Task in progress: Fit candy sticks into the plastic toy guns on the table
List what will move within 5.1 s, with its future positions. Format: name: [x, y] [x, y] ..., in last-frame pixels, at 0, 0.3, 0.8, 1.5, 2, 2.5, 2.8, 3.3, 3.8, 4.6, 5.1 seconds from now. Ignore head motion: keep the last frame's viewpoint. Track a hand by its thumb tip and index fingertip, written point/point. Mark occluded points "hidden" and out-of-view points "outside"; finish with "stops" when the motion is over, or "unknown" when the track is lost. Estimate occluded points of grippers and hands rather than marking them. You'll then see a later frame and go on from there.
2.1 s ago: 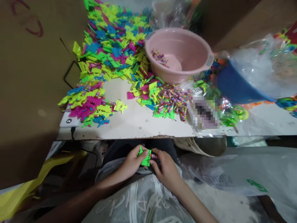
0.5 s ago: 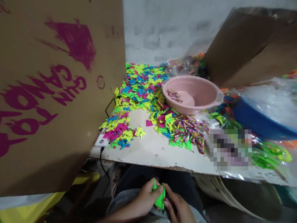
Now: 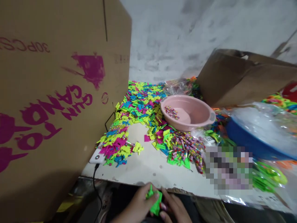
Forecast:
yellow plastic toy gun: hidden hidden hidden [155, 152] [167, 203] outside outside outside outside [148, 198] [151, 171]
candy stick: hidden hidden hidden [189, 185] [182, 206] outside outside outside outside [159, 191] [159, 172]
left hand: [159, 190]/[155, 195] [129, 137]/[134, 134] [138, 143]/[139, 139] [158, 153]/[155, 148] [177, 214]/[166, 192] outside outside outside outside [157, 192]/[150, 193] [158, 167]/[152, 169]
right hand: [164, 208]/[162, 185] [189, 171]/[185, 163] [183, 162]/[180, 159] [188, 185]/[186, 185] [185, 211]/[180, 202] outside outside outside outside [144, 211]/[158, 198] [147, 181]/[156, 172]

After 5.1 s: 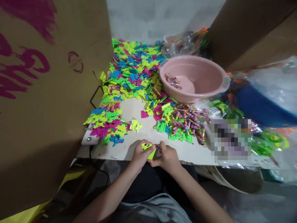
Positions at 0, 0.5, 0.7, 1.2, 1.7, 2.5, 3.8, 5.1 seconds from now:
yellow plastic toy gun: [149, 151] [150, 149] [152, 150] [152, 151] [154, 147] [153, 147] [130, 128] hidden
candy stick: [158, 149] [159, 147] [160, 149] [160, 149] [164, 148] [164, 148] [141, 125] hidden
green plastic toy gun: [161, 127] [161, 127] [161, 127] [161, 127] [161, 127] [161, 127] [161, 127] [162, 145]
left hand: [157, 146]/[150, 147] [156, 145]/[151, 146] [157, 146]/[153, 147] [155, 150]/[154, 148] [149, 149]/[156, 150] [149, 149]/[154, 148] [132, 127]/[134, 125] [168, 146]/[163, 140]
right hand: [146, 158]/[156, 149] [147, 159]/[156, 148] [148, 159]/[158, 152] [149, 158]/[159, 151] [194, 119]/[191, 147] [182, 122]/[178, 141] [179, 144]/[178, 137] [195, 162]/[190, 159]

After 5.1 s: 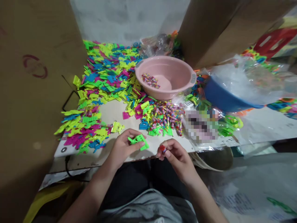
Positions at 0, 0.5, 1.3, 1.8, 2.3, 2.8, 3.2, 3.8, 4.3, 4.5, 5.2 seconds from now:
green plastic toy gun: [139, 142] [136, 159] [142, 165] [142, 168] [141, 170] [140, 169] [120, 159] [85, 141] [58, 128] stops
candy stick: [161, 151] [157, 163] [154, 166] [153, 169] [152, 171] [150, 170] [140, 148] hidden hidden hidden hidden
blue plastic toy gun: [144, 125] [144, 125] [144, 125] [144, 125] [144, 125] [144, 125] [144, 125] [144, 125] [142, 132] [140, 139] [145, 157]
candy stick: hidden hidden hidden hidden hidden hidden hidden hidden hidden [160, 135] [154, 158]
left hand: [144, 142]/[141, 137] [147, 167]/[144, 159] [147, 158]/[147, 153] [152, 163]/[145, 161] [151, 164]/[144, 163] [145, 164]/[143, 163] [127, 155]/[127, 154] [116, 126]/[116, 122] [141, 135]/[142, 126] [140, 141]/[139, 133] [150, 157]/[146, 152]
right hand: [165, 151]/[162, 150] [161, 165]/[155, 162] [158, 164]/[155, 164] [157, 167]/[160, 173] [155, 170]/[160, 177] [154, 171]/[156, 178] [166, 154]/[165, 147] [164, 132]/[161, 128] [158, 134]/[156, 133] [159, 138]/[157, 136] [156, 159]/[155, 161]

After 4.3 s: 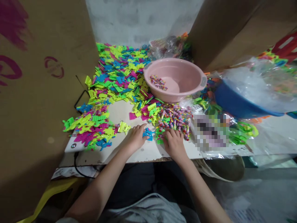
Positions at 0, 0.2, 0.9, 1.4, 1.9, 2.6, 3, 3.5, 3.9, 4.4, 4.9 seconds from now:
blue plastic toy gun: [148, 134] [145, 140] [152, 160] [150, 168] [149, 168] [136, 154] [110, 131] [84, 108] stops
candy stick: hidden [166, 139] [161, 162] [160, 173] [159, 174] [151, 157] hidden hidden hidden hidden hidden
green plastic toy gun: hidden hidden [160, 138] [160, 138] [160, 138] [160, 138] [160, 138] [163, 137] [157, 140] [154, 156] [151, 160]
candy stick: hidden hidden hidden hidden hidden hidden hidden hidden [174, 147] [167, 157] [164, 162]
left hand: [147, 137]/[148, 128] [145, 143]/[145, 135] [158, 161]/[153, 155] [157, 169]/[150, 161] [152, 172]/[149, 163] [135, 155]/[134, 150] [84, 119]/[88, 114] [159, 141]/[165, 134] [153, 135]/[157, 135] [160, 154]/[155, 151] [159, 161]/[154, 155]
right hand: [164, 137]/[162, 136] [165, 141]/[163, 139] [164, 163]/[162, 164] [163, 171]/[163, 171] [162, 175]/[164, 178] [159, 157]/[157, 154] [175, 137]/[172, 132] [169, 132]/[169, 134] [178, 147]/[176, 147] [172, 158]/[163, 155] [162, 164]/[158, 167]

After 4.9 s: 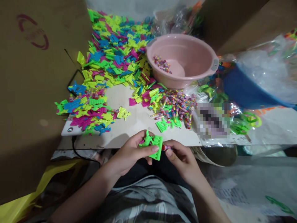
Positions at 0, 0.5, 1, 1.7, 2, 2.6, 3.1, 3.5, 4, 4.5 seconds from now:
green plastic toy gun: [154, 146] [152, 147] [152, 153] [117, 125] [100, 118] [68, 105] stops
candy stick: [166, 148] [166, 151] [166, 157] [132, 123] hidden hidden hidden hidden hidden hidden
green plastic toy gun: [162, 125] [162, 125] [162, 125] [162, 125] [162, 125] [162, 125] [165, 133] [161, 144] [160, 147] [157, 160]
candy stick: hidden hidden hidden hidden hidden hidden [179, 139] [173, 144] [166, 151] [164, 156]
left hand: [161, 147]/[156, 141] [160, 148]/[153, 142] [162, 155]/[152, 149] [120, 126]/[118, 121] [73, 98]/[77, 90] [153, 125]/[153, 122] [164, 133]/[165, 130] [164, 149]/[156, 140] [155, 148]/[159, 147] [162, 155]/[159, 142]
right hand: [165, 150]/[160, 153] [160, 153]/[156, 154] [160, 161]/[155, 159] [165, 135]/[163, 129] [168, 121]/[163, 118] [176, 116]/[175, 115] [180, 140]/[179, 140] [177, 145]/[174, 145] [168, 153]/[165, 152] [166, 158]/[165, 157]

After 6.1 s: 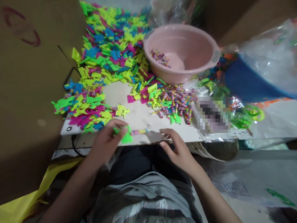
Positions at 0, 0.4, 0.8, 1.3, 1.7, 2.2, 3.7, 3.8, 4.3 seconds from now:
green plastic toy gun: [124, 134] [71, 96] hidden hidden hidden hidden hidden hidden hidden
magenta plastic toy gun: [131, 98] [131, 98] [135, 105] [140, 113] [154, 137] [152, 146] [150, 149] stops
candy stick: hidden hidden [168, 134] [168, 141] [165, 141] [164, 149] [162, 153] stops
left hand: [127, 127]/[125, 126] [79, 95]/[88, 96] [128, 96]/[130, 90] [142, 113]/[139, 100] [158, 135]/[149, 132] [158, 142]/[154, 141] [157, 146]/[148, 144] [157, 148]/[147, 144] [154, 148]/[147, 146]
right hand: [160, 142]/[158, 132] [159, 122]/[156, 118] [169, 135]/[169, 135] [169, 143]/[172, 145] [161, 141]/[157, 137] [163, 154]/[166, 155] [161, 155]/[163, 157] [162, 155]/[165, 156] [160, 156]/[163, 159]

